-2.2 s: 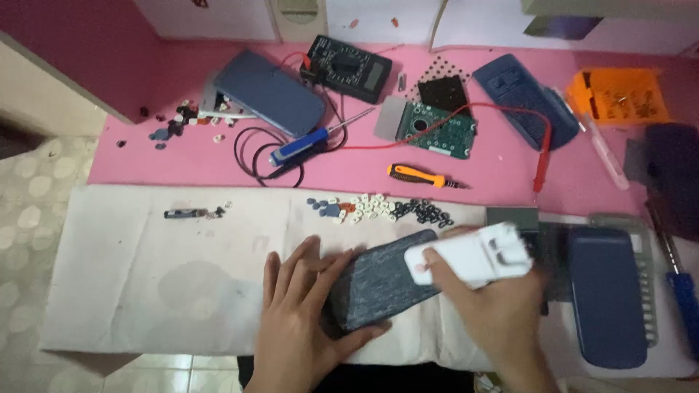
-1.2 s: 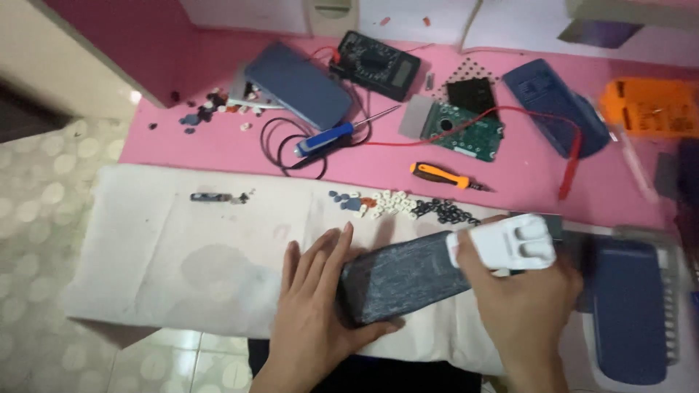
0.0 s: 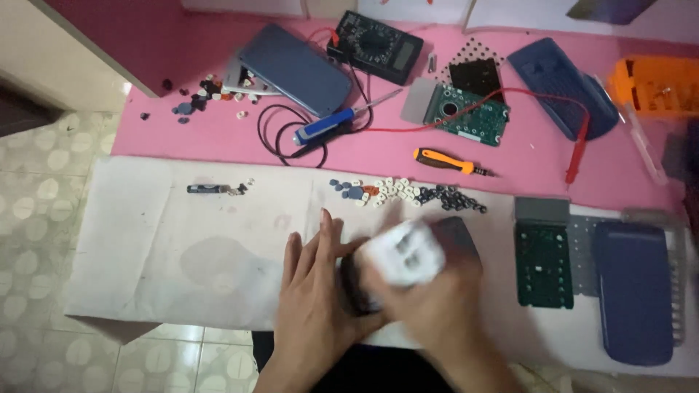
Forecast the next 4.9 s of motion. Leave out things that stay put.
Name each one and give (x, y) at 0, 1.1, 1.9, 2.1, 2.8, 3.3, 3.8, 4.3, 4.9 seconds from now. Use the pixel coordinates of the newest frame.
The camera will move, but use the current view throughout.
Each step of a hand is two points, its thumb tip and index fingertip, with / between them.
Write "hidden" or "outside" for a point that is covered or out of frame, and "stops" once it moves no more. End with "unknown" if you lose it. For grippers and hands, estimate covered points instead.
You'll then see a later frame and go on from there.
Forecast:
white cleaning brush: (400, 255) (549, 225) (548, 238) (529, 260) (547, 295) (559, 292) (556, 258) (550, 245) (502, 316)
left hand: (403, 316)/(323, 215) (406, 318)/(331, 215) (407, 320)/(336, 217) (407, 316)/(336, 215) (403, 322)/(344, 222) (405, 320)/(343, 219) (407, 319)/(347, 219) stops
right hand: (361, 254)/(387, 207) (512, 214)/(528, 221) (510, 226)/(526, 231) (493, 256)/(502, 245) (504, 280)/(527, 269) (514, 271)/(539, 266) (517, 243)/(538, 238) (507, 242)/(522, 235) (463, 288)/(477, 286)

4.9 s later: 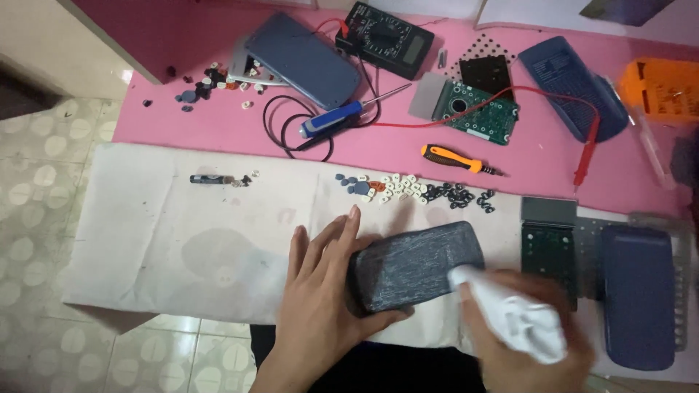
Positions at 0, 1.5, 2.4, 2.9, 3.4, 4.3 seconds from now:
scuffed dark blue calculator cover: (417, 267) (411, 265) (406, 262) (389, 273) (439, 251) (394, 263)
white cleaning brush: (508, 313) (433, 300) (434, 279) (434, 252) (394, 254) (438, 267)
left hand: (411, 315)/(356, 213) (392, 314)/(346, 218) (404, 314)/(348, 214) (406, 315)/(348, 213) (399, 310)/(337, 213) (405, 312)/(341, 214)
right hand: (468, 285)/(483, 283) (391, 297)/(408, 280) (392, 268)/(413, 253) (395, 247)/(416, 229) (357, 251)/(365, 238) (394, 264)/(418, 245)

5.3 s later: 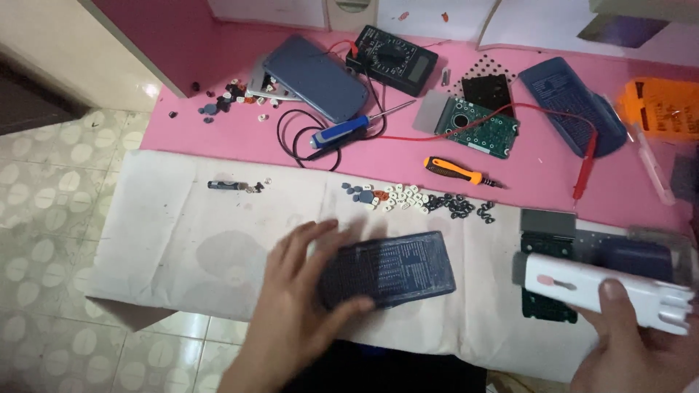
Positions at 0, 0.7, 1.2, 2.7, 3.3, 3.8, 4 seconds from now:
scuffed dark blue calculator cover: (387, 272) (387, 270) (396, 269) (391, 283) (404, 283) (410, 291) (405, 291)
white cleaning brush: (598, 290) (562, 266) stops
left hand: (372, 302)/(351, 235) (381, 314)/(355, 229) (410, 312)/(383, 230) (388, 319)/(368, 237) (402, 321)/(375, 240) (419, 334)/(385, 249) (413, 332)/(382, 248)
right hand: (605, 284)/(661, 265) (641, 286)/(668, 274) (667, 223)/(683, 213) (674, 190)/(687, 185) outside outside outside/(696, 146)

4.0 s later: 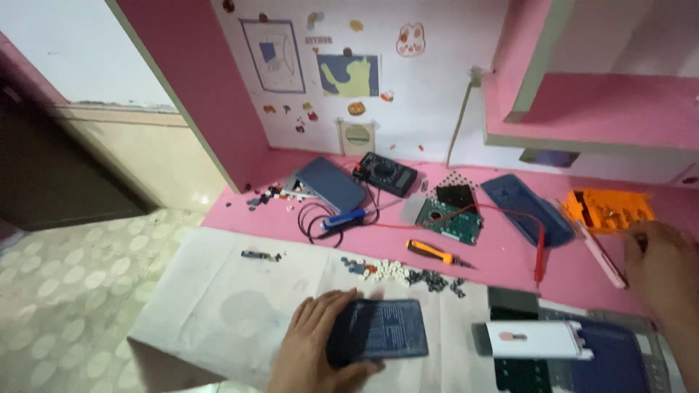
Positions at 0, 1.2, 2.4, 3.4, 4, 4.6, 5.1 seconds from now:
scuffed dark blue calculator cover: (374, 330) (370, 319) (359, 315) (357, 311) (353, 311) (339, 307) (336, 308)
orange and black screwdriver: (437, 253) (437, 253) (437, 253) (438, 233) (451, 348) (431, 357) (431, 355)
left hand: (379, 368)/(357, 292) (374, 353)/(351, 286) (366, 347)/(345, 282) (367, 346)/(344, 280) (366, 344)/(353, 277) (356, 349)/(349, 280) (363, 356)/(346, 281)

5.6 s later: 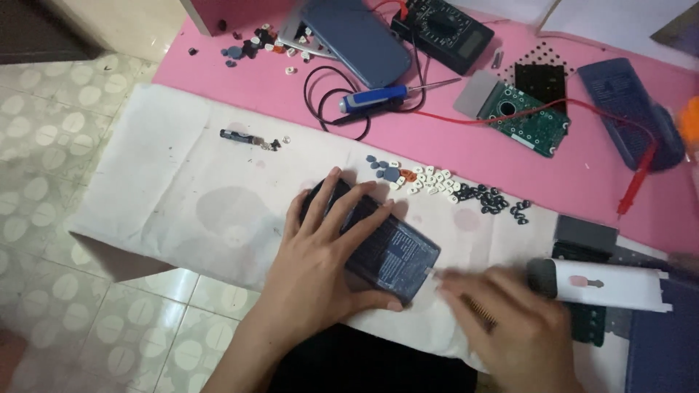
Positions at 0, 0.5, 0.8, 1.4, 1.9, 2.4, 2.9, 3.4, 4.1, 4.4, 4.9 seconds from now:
scuffed dark blue calculator cover: (374, 243) (373, 244) (373, 246) (376, 244) (376, 246) (385, 247) (411, 275) (424, 266) (424, 267) stops
orange and black screwdriver: (472, 307) (478, 298) (470, 307) (473, 303) (457, 314) (481, 314) (514, 351) (470, 353) (499, 326) (519, 323) (502, 337)
left hand: (406, 309)/(396, 206) (406, 309)/(398, 206) (406, 310)/(398, 206) (406, 309)/(399, 206) (381, 299)/(393, 206) (388, 293)/(381, 201) (400, 334)/(384, 229) (411, 342)/(397, 223) (395, 318)/(404, 234) (421, 323)/(407, 228) (418, 322)/(401, 239)
right hand: (439, 298)/(437, 286) (449, 282)/(445, 280) (448, 282)/(447, 277) (446, 287)/(443, 285) (432, 293)/(433, 300) (454, 296)/(451, 288) (481, 323)/(480, 293) (446, 328)/(446, 305) (479, 333)/(466, 302) (484, 314)/(488, 301) (471, 319)/(472, 302)

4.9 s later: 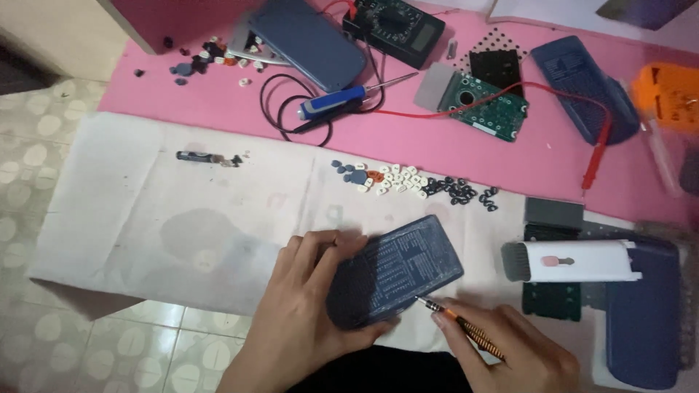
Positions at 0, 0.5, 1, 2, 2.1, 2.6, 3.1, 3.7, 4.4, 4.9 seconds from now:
orange and black screwdriver: (470, 330) (472, 332) (486, 326) (501, 320) (481, 338) (483, 334) (483, 335) (484, 336) (516, 325) (533, 341)
left hand: (392, 323)/(365, 243) (398, 324)/(363, 250) (399, 325)/(362, 250) (402, 325)/(361, 254) (402, 326)/(361, 254) (399, 331)/(359, 256) (398, 330)/(364, 250) stops
right hand: (445, 313)/(444, 295) (452, 307)/(452, 296) (455, 306)/(458, 296) (465, 298)/(468, 288) (457, 307)/(460, 295) (453, 311)/(454, 298) (457, 311)/(459, 300) (453, 310)/(455, 300) (490, 301)/(493, 290) (498, 326)/(517, 329)

